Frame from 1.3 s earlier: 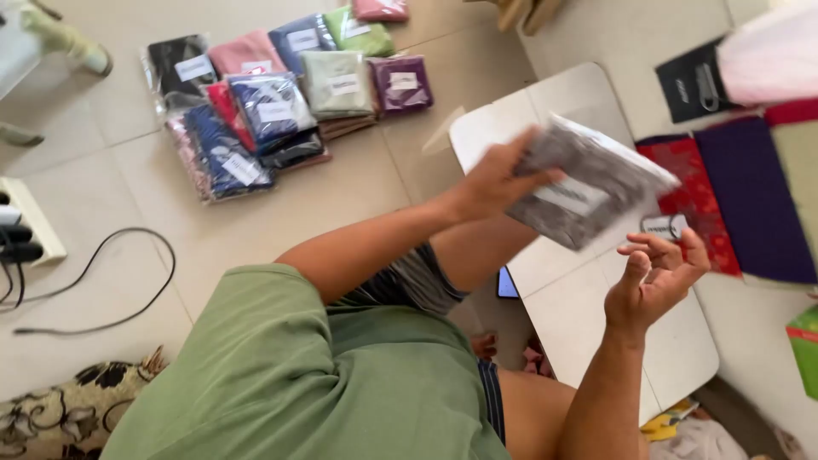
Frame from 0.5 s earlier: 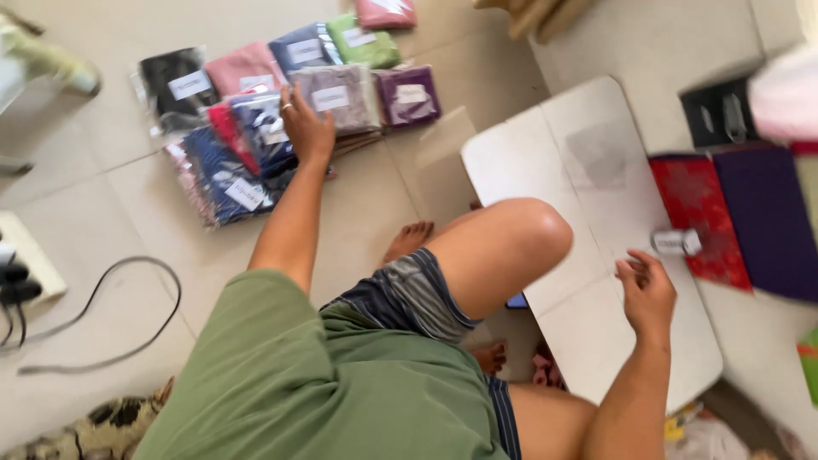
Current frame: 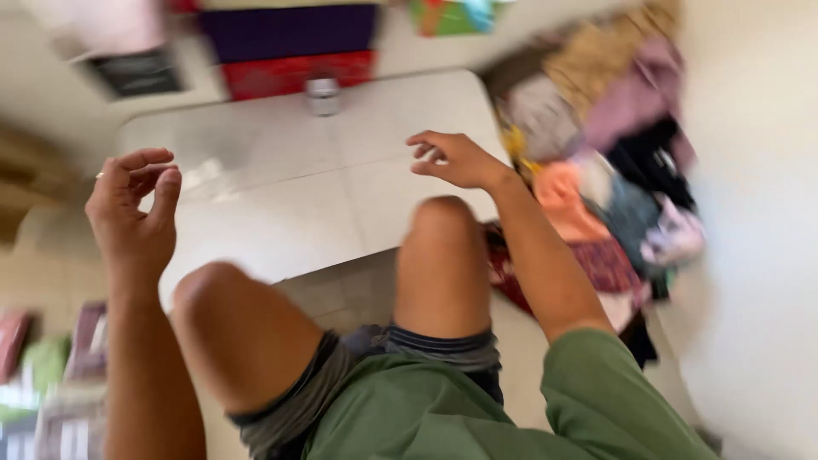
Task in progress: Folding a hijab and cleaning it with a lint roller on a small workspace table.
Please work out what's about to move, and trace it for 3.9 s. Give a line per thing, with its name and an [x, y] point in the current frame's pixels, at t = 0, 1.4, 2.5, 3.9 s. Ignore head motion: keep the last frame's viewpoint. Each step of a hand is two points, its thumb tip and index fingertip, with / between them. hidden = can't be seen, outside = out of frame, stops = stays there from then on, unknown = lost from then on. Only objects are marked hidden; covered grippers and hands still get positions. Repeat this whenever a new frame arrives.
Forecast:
tan sheer hijab: [603, 57] [603, 57] [355, 146] [343, 134]
left hand: [170, 170]/[162, 156] [340, 205]/[337, 181] [273, 79]/[302, 81] [295, 87]/[260, 88]
right hand: [415, 170]/[411, 145] [580, 170]/[631, 138] [349, 151]/[374, 75] [393, 99]/[391, 84]

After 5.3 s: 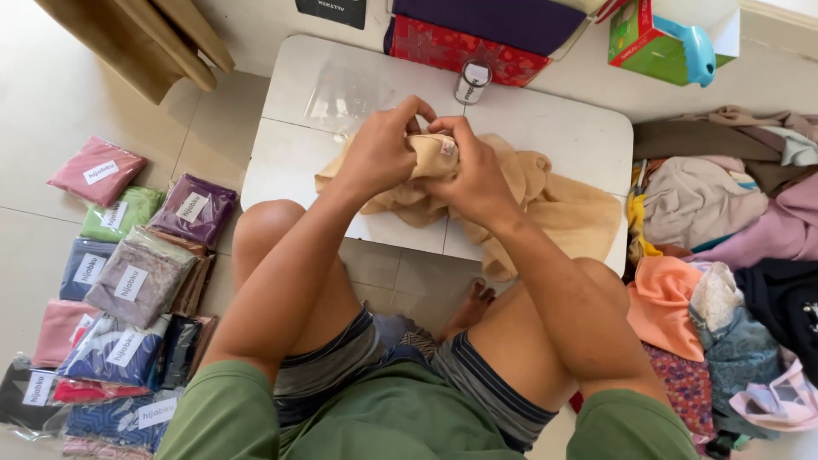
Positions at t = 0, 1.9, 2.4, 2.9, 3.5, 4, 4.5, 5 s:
tan sheer hijab: [492, 192] [472, 161] [411, 180] [502, 161] [463, 178] [447, 173] [440, 178] [431, 172]
left hand: [408, 149]/[430, 120] [315, 52]/[314, 68] [428, 190]/[424, 179] [365, 135]/[367, 123] [331, 70]/[346, 102] [418, 118]/[428, 134] [435, 135]/[429, 171] [442, 137]/[429, 167]
right hand: [409, 184]/[431, 130] [741, 170]/[741, 145] [467, 175]/[476, 183] [731, 114]/[719, 117] [631, 143]/[634, 107] [546, 147]/[540, 111] [477, 152]/[476, 133] [465, 166]/[462, 145]

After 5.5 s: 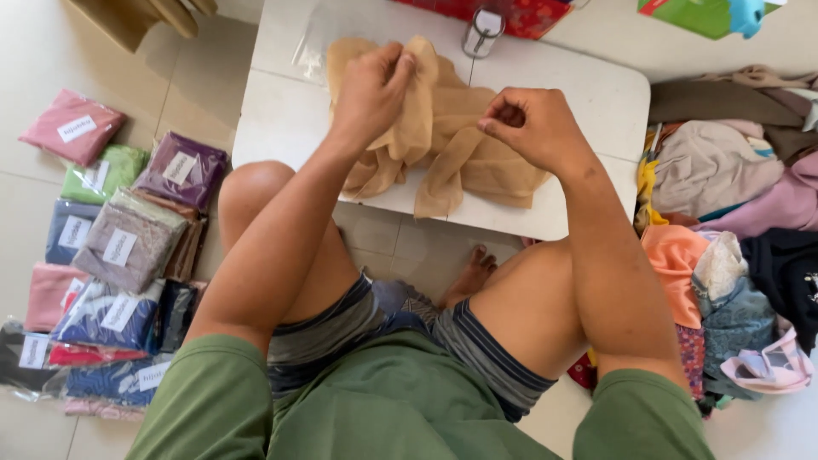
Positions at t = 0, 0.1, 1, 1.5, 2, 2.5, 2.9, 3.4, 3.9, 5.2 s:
tan sheer hijab: [435, 134] [427, 129] [411, 128] [431, 128] [431, 130] [431, 131] [423, 124] [383, 90] [467, 54] [433, 147]
left hand: [412, 58]/[414, 75] [407, 55]/[409, 60] [424, 68]/[435, 72] [448, 83]/[457, 87] [454, 101]/[465, 101] [458, 101]/[456, 104] [416, 75]/[422, 65] outside outside [453, 93]/[452, 110]
right hand: [481, 133]/[483, 125] [469, 172]/[472, 163] [440, 120]/[442, 113] [464, 94]/[460, 91] [458, 89]/[463, 55] [459, 84]/[458, 72] [455, 139]/[472, 140] [543, 122]/[582, 102] [734, 80]/[778, 57] [456, 103]/[464, 81]

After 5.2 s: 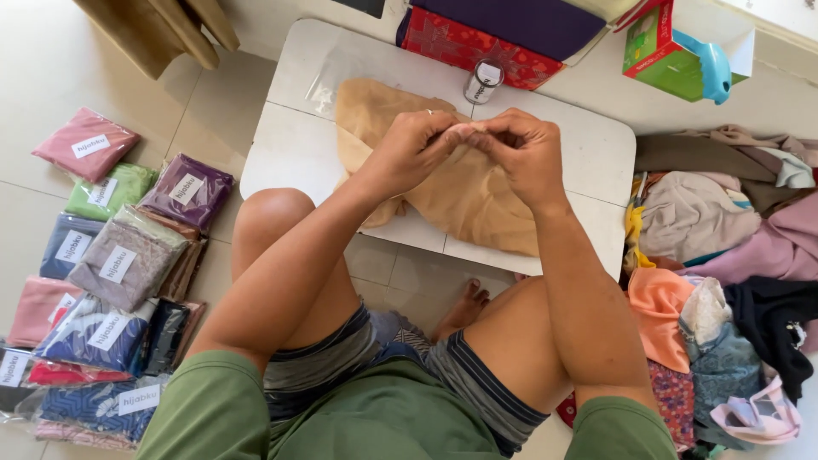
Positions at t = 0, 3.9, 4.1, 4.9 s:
tan sheer hijab: [441, 179] [488, 147] [485, 155] [490, 171]
left hand: [463, 132]/[461, 147] [291, 50]/[308, 40] [239, 33]/[252, 20] [357, 87]/[381, 63]

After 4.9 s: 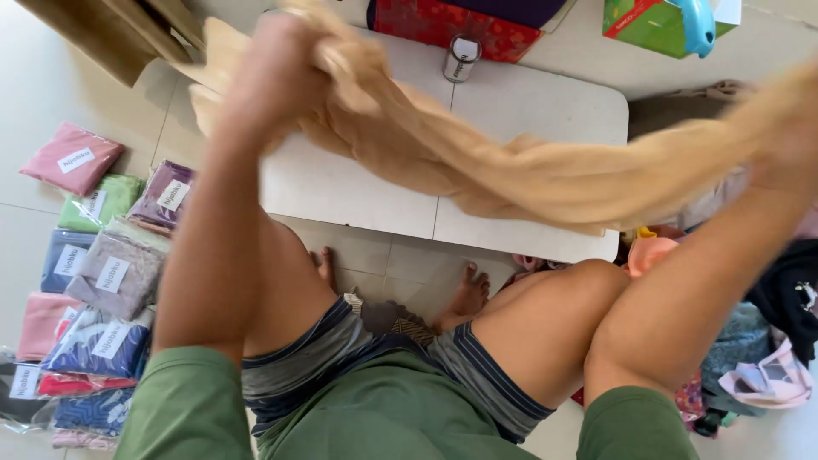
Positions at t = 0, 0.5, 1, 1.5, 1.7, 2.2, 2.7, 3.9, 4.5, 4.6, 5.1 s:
tan sheer hijab: [467, 153] [406, 161] [424, 147] [449, 140] [450, 142] [418, 169] [422, 152] [415, 169] [421, 170] [422, 170] [438, 159]
left hand: [320, 83]/[341, 55] [389, 118]/[412, 96] [327, 108]/[355, 83] [359, 109]/[344, 120] [386, 107]/[386, 116] [407, 118]/[412, 134] [378, 78]/[374, 75] [420, 97]/[421, 68] [445, 132]/[438, 76] [448, 129]/[436, 76] [245, 23]/[228, 9]

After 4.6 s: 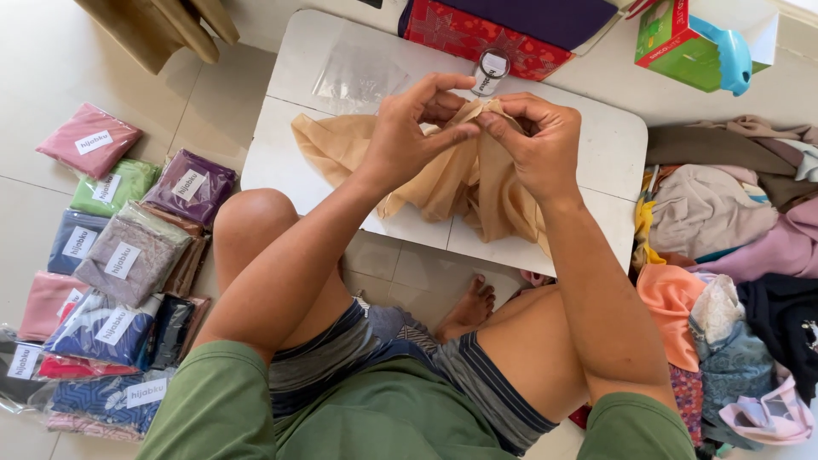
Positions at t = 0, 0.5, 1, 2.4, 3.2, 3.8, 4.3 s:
tan sheer hijab: [447, 176] [463, 166] [472, 175] [461, 186] [453, 187] stops
left hand: [479, 138]/[473, 85] [287, 15]/outside [170, 23]/[160, 2] [481, 149]/[476, 116] [468, 141]/[465, 109] [468, 146]/[469, 114] [468, 148]/[465, 104]
right hand: [484, 121]/[487, 112] [682, 101]/[685, 91] unknown

